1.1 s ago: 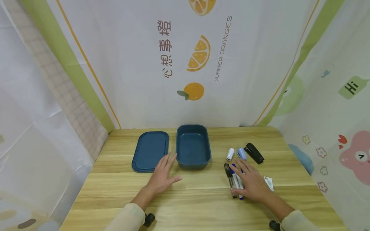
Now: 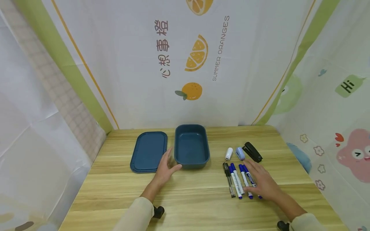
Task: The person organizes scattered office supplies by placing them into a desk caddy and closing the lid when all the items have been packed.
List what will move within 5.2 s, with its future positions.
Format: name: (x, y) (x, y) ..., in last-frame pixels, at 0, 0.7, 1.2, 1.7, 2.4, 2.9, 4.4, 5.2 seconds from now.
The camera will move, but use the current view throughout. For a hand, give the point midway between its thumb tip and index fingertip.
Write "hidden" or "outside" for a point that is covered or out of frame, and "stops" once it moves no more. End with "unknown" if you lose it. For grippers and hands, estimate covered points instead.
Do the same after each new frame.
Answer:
small white eraser: (267, 182) (267, 182) (267, 182) (267, 182) (267, 182) (264, 176) (229, 158) (211, 153)
right hand: (241, 176) (251, 176) (257, 176) (261, 180) (263, 185) (260, 177) (225, 159) (207, 154)

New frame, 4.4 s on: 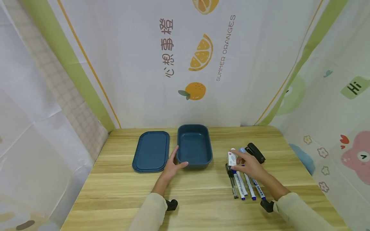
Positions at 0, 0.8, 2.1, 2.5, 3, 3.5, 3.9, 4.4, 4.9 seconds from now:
small white eraser: (232, 158) (214, 153) (206, 151) (204, 157) stops
right hand: (228, 160) (210, 154) (202, 152) (204, 151) (211, 152) (221, 158) (232, 163) (240, 168) (247, 174)

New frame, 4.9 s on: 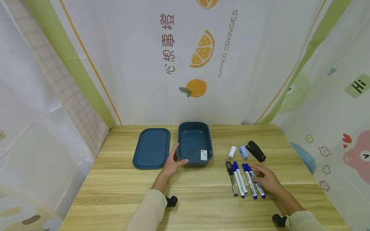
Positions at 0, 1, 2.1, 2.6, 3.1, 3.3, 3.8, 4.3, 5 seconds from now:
white marker with blue cap: (255, 181) (251, 177) (232, 163) (222, 158) (212, 154) (210, 154) (206, 150) (198, 148) (193, 149)
right hand: (248, 172) (245, 169) (226, 156) (216, 150) (206, 147) (204, 146) (200, 142) (192, 142) (188, 141)

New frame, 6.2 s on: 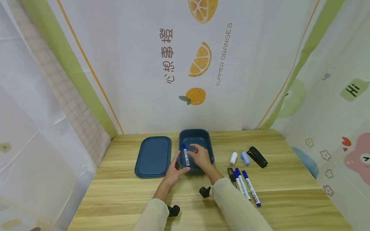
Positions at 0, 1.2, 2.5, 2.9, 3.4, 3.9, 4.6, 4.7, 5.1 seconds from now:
right hand: (186, 149) (206, 150) (233, 166) (235, 169) (241, 173) (242, 178) stops

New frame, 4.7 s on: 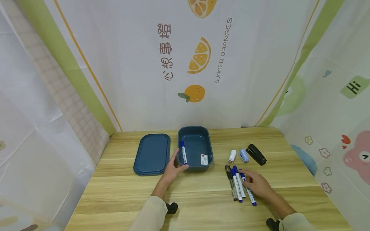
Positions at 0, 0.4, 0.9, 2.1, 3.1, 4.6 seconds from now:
white marker with blue cap: (248, 188) (249, 188) (245, 180) (218, 160) (205, 149) (189, 155)
right hand: (238, 177) (239, 176) (236, 169) (212, 152) (202, 142) (193, 145)

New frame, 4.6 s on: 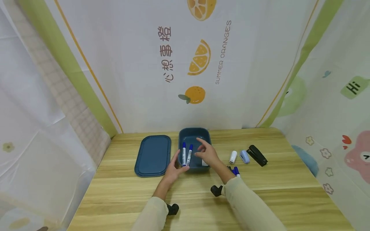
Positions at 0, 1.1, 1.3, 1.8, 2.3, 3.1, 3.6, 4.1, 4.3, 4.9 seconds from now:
white marker with blue cap: (237, 171) (237, 171) (237, 171) (237, 171) (237, 171) (240, 182) (239, 180) (240, 176) (239, 172) (223, 161)
right hand: (193, 146) (209, 153) (212, 155) (225, 160) (233, 166) (234, 176) (234, 174) (237, 171) (236, 166) (222, 156)

